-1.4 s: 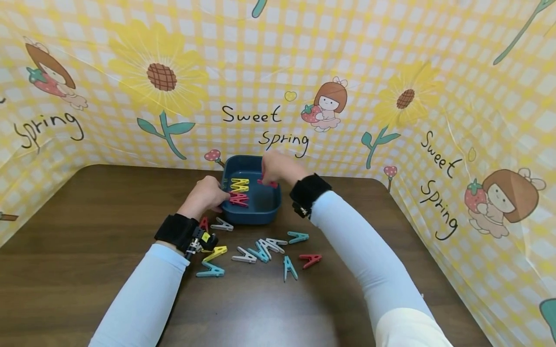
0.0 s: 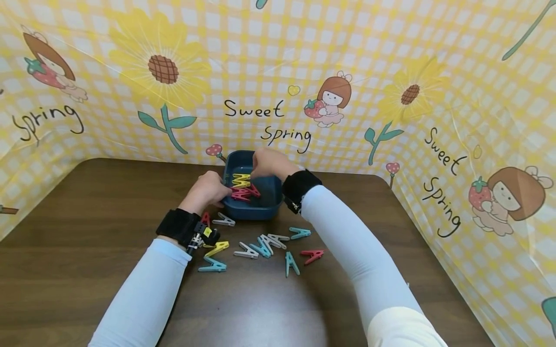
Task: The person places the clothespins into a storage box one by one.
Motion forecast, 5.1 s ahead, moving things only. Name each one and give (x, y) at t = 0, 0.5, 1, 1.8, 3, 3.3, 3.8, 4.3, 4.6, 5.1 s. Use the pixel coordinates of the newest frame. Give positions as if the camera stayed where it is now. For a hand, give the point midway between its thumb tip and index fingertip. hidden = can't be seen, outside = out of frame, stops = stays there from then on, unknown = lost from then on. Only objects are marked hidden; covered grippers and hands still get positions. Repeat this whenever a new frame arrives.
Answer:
red clothespin: (312, 255) (312, 255) (312, 255) (311, 256) (307, 252) (307, 252) (307, 252) (308, 251) (293, 219) (257, 186)
right hand: (246, 175) (270, 165) (297, 213) (304, 262) (298, 257) (298, 257) (297, 257) (295, 258) (277, 223) (252, 192)

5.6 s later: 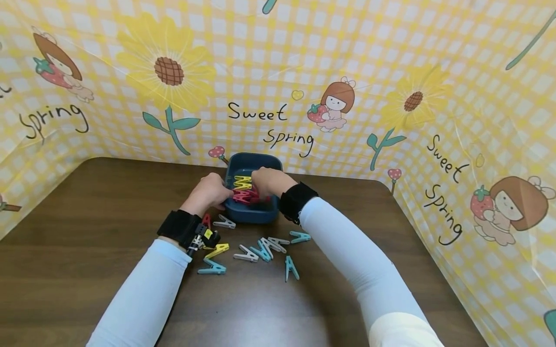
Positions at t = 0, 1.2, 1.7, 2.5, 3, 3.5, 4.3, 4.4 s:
right hand: (251, 196) (255, 179) (283, 195) (288, 239) stops

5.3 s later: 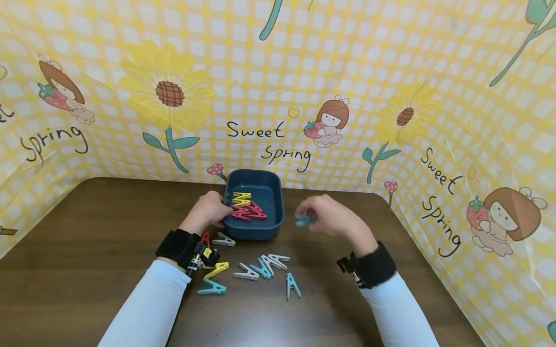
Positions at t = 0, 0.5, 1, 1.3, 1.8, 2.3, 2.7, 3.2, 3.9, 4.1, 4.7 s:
light blue clothespin: (304, 220) (283, 214) (265, 209) stops
right hand: (293, 220) (257, 190) (255, 199) (252, 200) (269, 190) (295, 219) (282, 247) (276, 259) (277, 255) stops

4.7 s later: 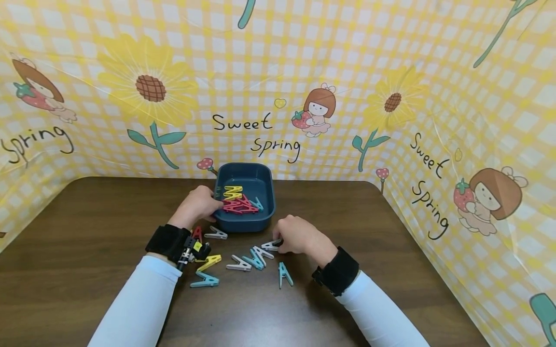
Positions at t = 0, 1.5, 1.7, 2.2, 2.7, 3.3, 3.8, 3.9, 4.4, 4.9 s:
white clothespin: (271, 246) (266, 193) (262, 186) (252, 190) (252, 197) stops
right hand: (268, 246) (263, 190) (253, 180) (240, 181) (237, 191) (237, 185) (252, 184) (255, 189) (275, 217) (285, 253)

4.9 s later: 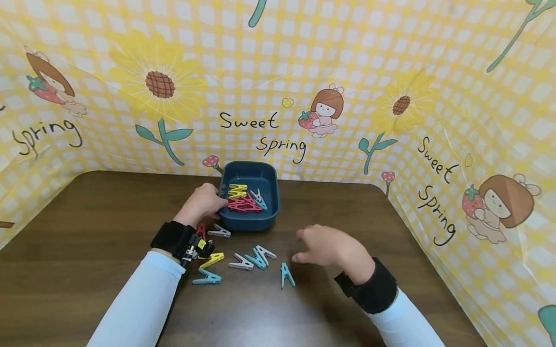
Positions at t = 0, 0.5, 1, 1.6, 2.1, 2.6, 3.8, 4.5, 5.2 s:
light blue clothespin: (287, 275) (285, 272) (282, 269) (284, 268) (286, 269) (276, 232) (259, 212) stops
right hand: (288, 253) (280, 282) (277, 273) (283, 270) (284, 271) (272, 235) (254, 208) (260, 195) (273, 219)

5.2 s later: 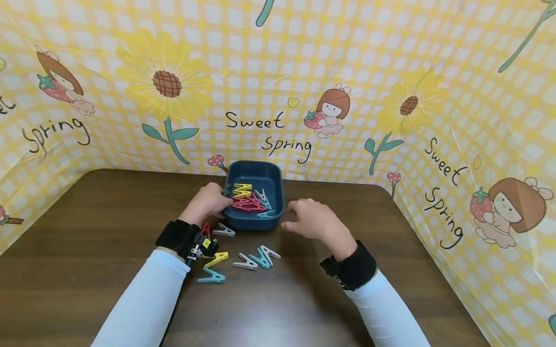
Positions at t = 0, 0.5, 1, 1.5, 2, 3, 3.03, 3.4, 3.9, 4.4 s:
white clothespin: (268, 254) (267, 253) (271, 250) (274, 246) (274, 248) (274, 203) (270, 202) (248, 212) (250, 214) (251, 216)
right hand: (277, 219) (268, 251) (269, 250) (269, 250) (269, 251) (266, 211) (264, 209) (245, 211) (241, 214) (247, 202)

